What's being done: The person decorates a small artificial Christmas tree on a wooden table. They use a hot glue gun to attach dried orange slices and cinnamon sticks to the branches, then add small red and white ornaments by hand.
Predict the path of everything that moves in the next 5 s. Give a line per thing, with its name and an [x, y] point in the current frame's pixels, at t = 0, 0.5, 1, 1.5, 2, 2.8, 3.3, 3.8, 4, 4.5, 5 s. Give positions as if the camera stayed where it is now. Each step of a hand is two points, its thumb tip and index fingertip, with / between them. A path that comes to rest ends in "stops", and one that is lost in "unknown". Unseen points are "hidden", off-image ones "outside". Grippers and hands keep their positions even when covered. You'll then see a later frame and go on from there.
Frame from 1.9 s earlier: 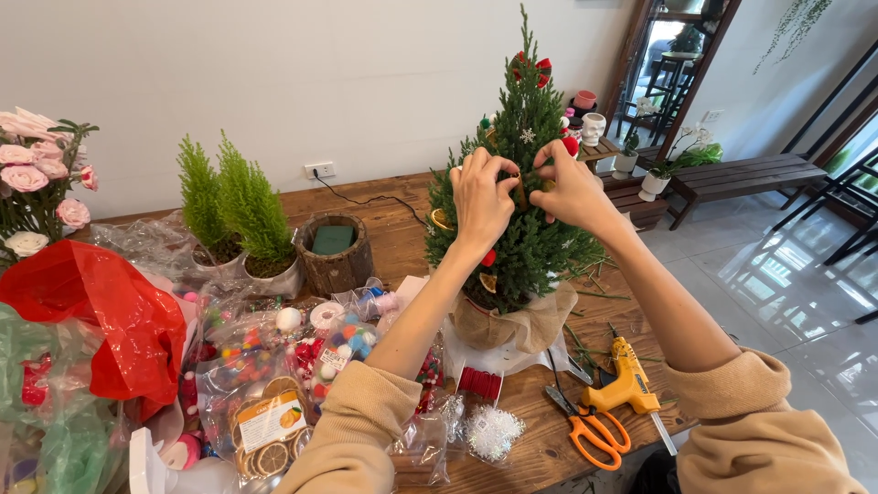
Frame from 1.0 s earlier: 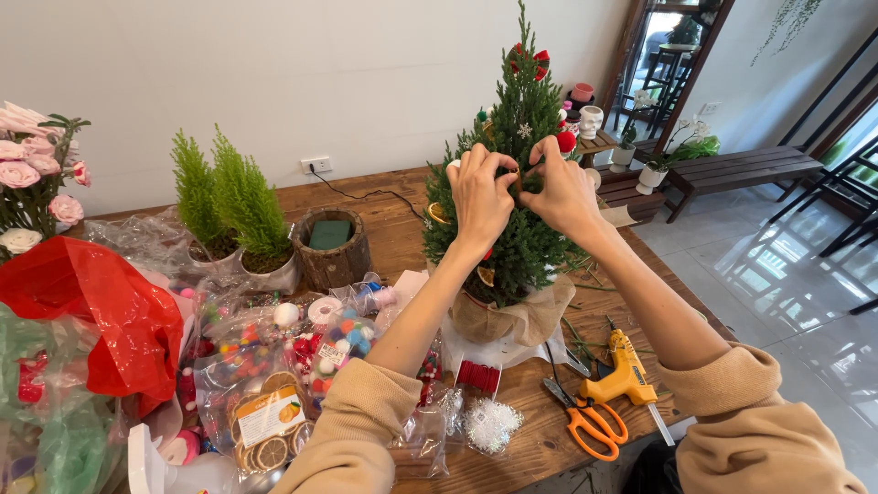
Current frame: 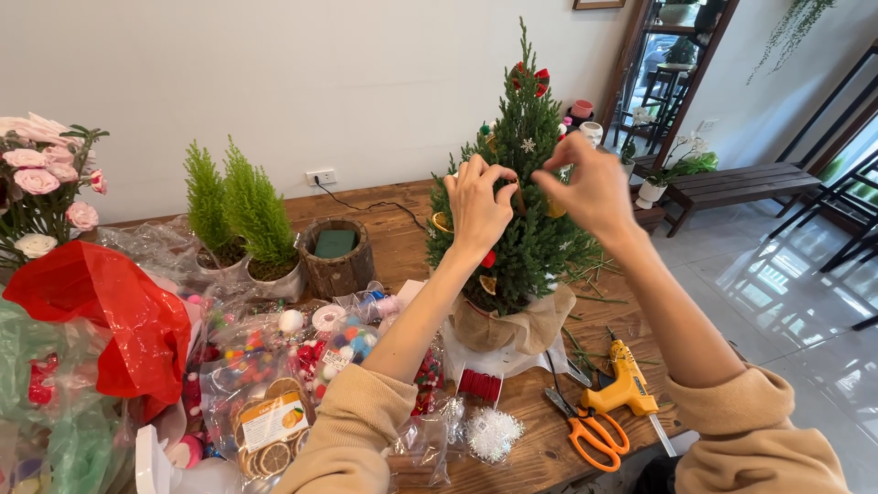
left hand: [515, 183]/[511, 182] [503, 178]/[500, 167] [539, 246]/[546, 240] [542, 221]/[543, 228] [440, 11]/[438, 3] [530, 432]/[533, 432] [426, 463]/[436, 464] [460, 439]/[463, 429] [502, 463]/[504, 451] [471, 383]/[472, 376] outside
right hand: [540, 179]/[554, 162] [748, 204]/[811, 194] [618, 365]/[610, 358] [728, 383]/[705, 379] [707, 364]/[700, 347] [565, 300]/[564, 293] [540, 192]/[540, 198] [537, 382]/[529, 385] [493, 452]/[490, 435] [478, 482]/[465, 480] [611, 378]/[568, 363]

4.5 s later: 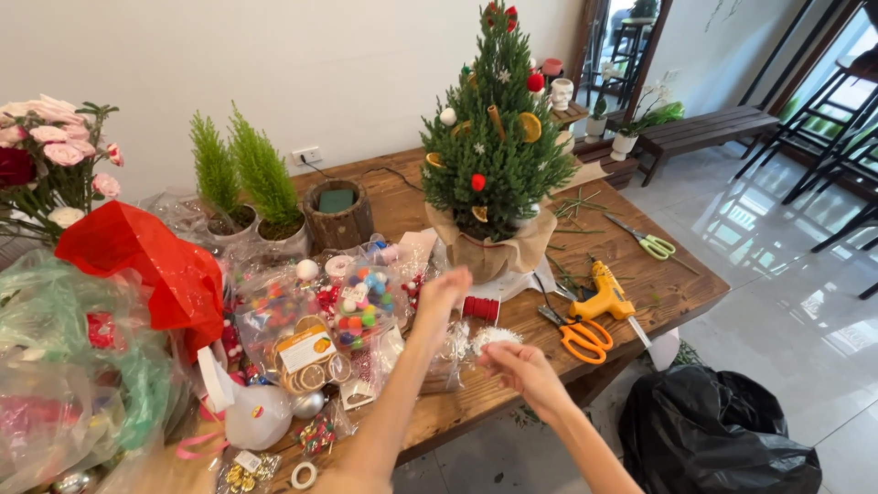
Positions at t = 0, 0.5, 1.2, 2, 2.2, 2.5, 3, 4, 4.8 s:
orange-handled scissors: [576, 332] [576, 332] [576, 332] [576, 332] [576, 332] [576, 332] [576, 332] [578, 356] [501, 368]
short cinnamon stick: hidden hidden hidden hidden hidden hidden hidden [375, 351] [459, 343]
clear bag of cinnamon sticks: [442, 361] [442, 361] [442, 361] [433, 367] [430, 366] [436, 361] [443, 366] [460, 362] [460, 362]
left hand: [475, 279]/[475, 277] [592, 379]/[596, 383] [460, 443]/[457, 432] [385, 380]/[390, 371] [406, 382]/[410, 376] [418, 380]/[422, 368] [416, 384]/[421, 375] [366, 359]/[361, 359] [462, 341]/[460, 347]
right hand: [488, 352]/[478, 354] [587, 258]/[553, 255] [533, 404]/[529, 401] [442, 404]/[437, 371] [449, 406]/[439, 372] [452, 407]/[441, 370] [491, 366]/[487, 349] [582, 372]/[575, 350] [483, 348]/[485, 379]

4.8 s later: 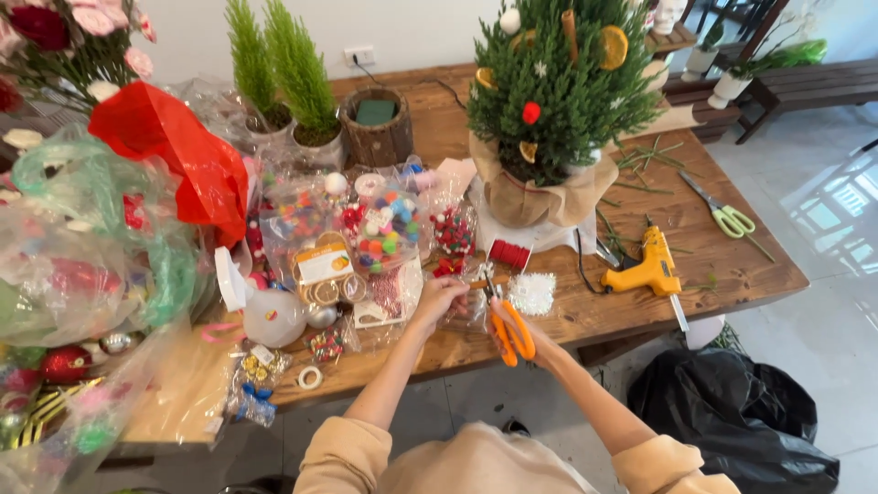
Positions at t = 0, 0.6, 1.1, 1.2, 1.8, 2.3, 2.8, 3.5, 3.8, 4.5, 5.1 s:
orange-handled scissors: [505, 321] [497, 312] [585, 312] stops
short cinnamon stick: [469, 285] [453, 271] [433, 251] [454, 247] [544, 235] [621, 151] [611, 129] [613, 132] [613, 128] [575, 268] [576, 132]
left hand: [473, 284]/[469, 290] [450, 271]/[452, 276] [432, 249]/[427, 249] [452, 245]/[447, 244] [536, 235]/[533, 237] [504, 244]/[506, 240] [495, 252]/[497, 248] [523, 248]/[524, 245] [512, 247]/[514, 243] [579, 276]/[578, 268] [590, 136]/[582, 127]
right hand: [490, 298]/[487, 327] [479, 306]/[482, 308] [576, 314]/[596, 300] [574, 312]/[592, 297] [556, 237]/[558, 223] [629, 155]/[635, 143] [605, 133]/[613, 120] [605, 138]/[609, 124] [610, 139]/[616, 124] [591, 269]/[593, 252] [615, 275]/[634, 304]

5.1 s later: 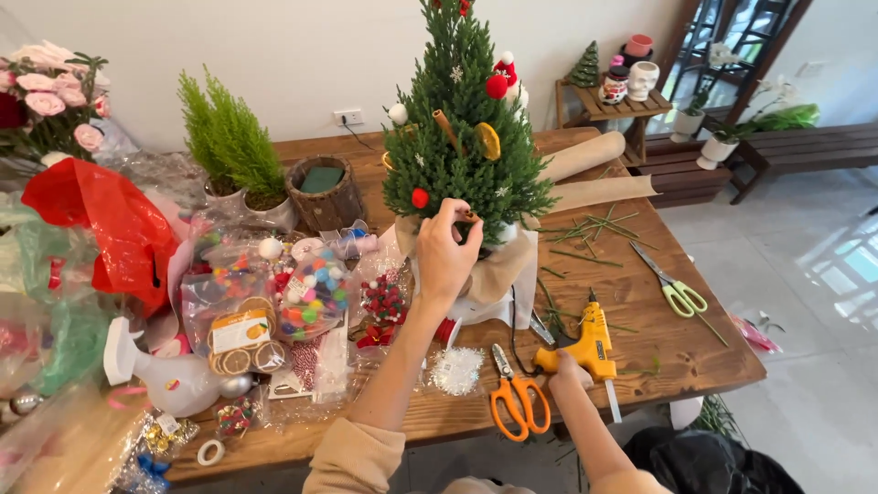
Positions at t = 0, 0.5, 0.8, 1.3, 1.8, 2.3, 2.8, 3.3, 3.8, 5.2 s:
yellow hot glue gun: [591, 342] [597, 332] [650, 300] [547, 302] [472, 288] [470, 290] [471, 289] [462, 287] [520, 297] [546, 302]
short cinnamon stick: [466, 217] [473, 219] [447, 237] [386, 250] [409, 272] [408, 274] [402, 273] [396, 270] [404, 212] [416, 205]
left hand: [481, 221]/[471, 212] [464, 221]/[467, 211] [444, 243]/[441, 238] [380, 254]/[380, 246] [405, 281]/[407, 273] [404, 280]/[408, 277] [396, 278]/[401, 277] [390, 274]/[391, 271] [398, 213]/[395, 209] [414, 203]/[406, 203]
right hand: [561, 347]/[582, 379] [566, 335]/[581, 356] [597, 317]/[614, 321] [529, 325]/[532, 303] [469, 325]/[476, 315] [474, 322]/[474, 314] [479, 323]/[474, 315] [473, 323]/[469, 314] [517, 325]/[516, 307] [534, 332]/[538, 314]

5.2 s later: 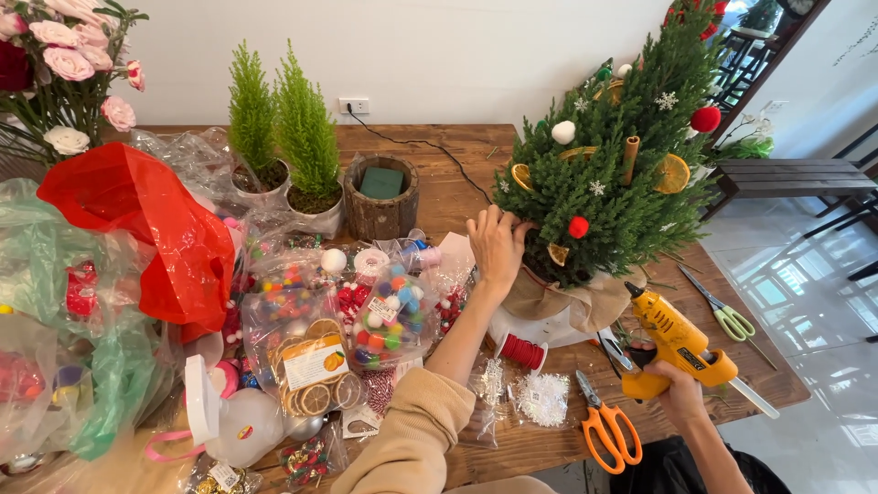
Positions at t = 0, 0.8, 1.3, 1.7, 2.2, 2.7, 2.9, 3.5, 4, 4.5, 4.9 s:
yellow hot glue gun: [678, 338] [682, 340] [685, 343] [692, 346] [726, 359] [681, 374] [676, 373] [716, 353] [736, 358] [720, 348] [702, 345]
short cinnamon stick: hidden hidden hidden hidden hidden hidden hidden hidden [515, 321] [575, 319] [575, 315]
left hand: [526, 223]/[516, 222] [524, 232]/[515, 229] [527, 234]/[518, 234] [527, 235]/[519, 235] [514, 251]/[507, 249] [476, 356]/[480, 351] [483, 355]/[487, 346] [474, 348]/[479, 329] [515, 322]/[503, 305] [573, 325]/[579, 319] [566, 321]/[577, 326]
right hand: [647, 365]/[648, 346] [647, 364]/[651, 347] [638, 359]/[649, 347] [642, 366]/[654, 345] [671, 373]/[668, 359] [625, 392]/[625, 373] [626, 405]/[625, 378] [657, 376]/[644, 355] [645, 379]/[642, 364] [642, 373]/[646, 366] [634, 370]/[638, 362]

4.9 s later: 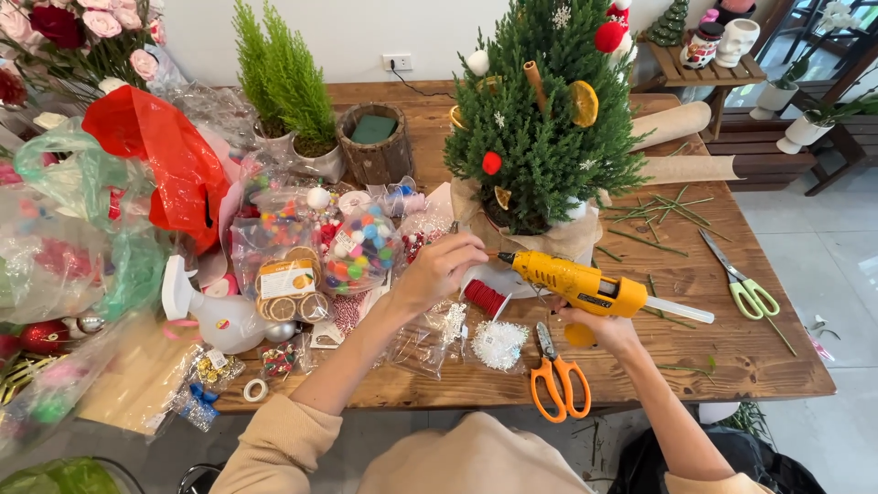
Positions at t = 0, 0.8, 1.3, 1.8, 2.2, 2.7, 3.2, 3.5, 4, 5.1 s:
yellow hot glue gun: [578, 284] [595, 287] [664, 328] [656, 323] stops
short cinnamon stick: [488, 252] [501, 251] [539, 196] [610, 180] hidden hidden hidden [587, 188] [593, 179] [589, 180]
left hand: [479, 258]/[489, 264] [488, 254]/[496, 258] [530, 197]/[534, 195] [610, 185]/[610, 177] [608, 165]/[620, 167] [598, 169]/[602, 177] [600, 172]/[595, 187] [609, 141]/[628, 150] [513, 184]/[526, 196] [475, 192]/[485, 201]
right hand: [553, 315]/[559, 308] [570, 316]/[574, 310] [638, 315]/[634, 311] [615, 333]/[604, 350] [590, 253]/[581, 248] [565, 204]/[575, 190] [561, 197]/[563, 196] [575, 189]/[579, 184] [579, 188]/[589, 185] [581, 185]/[593, 180]

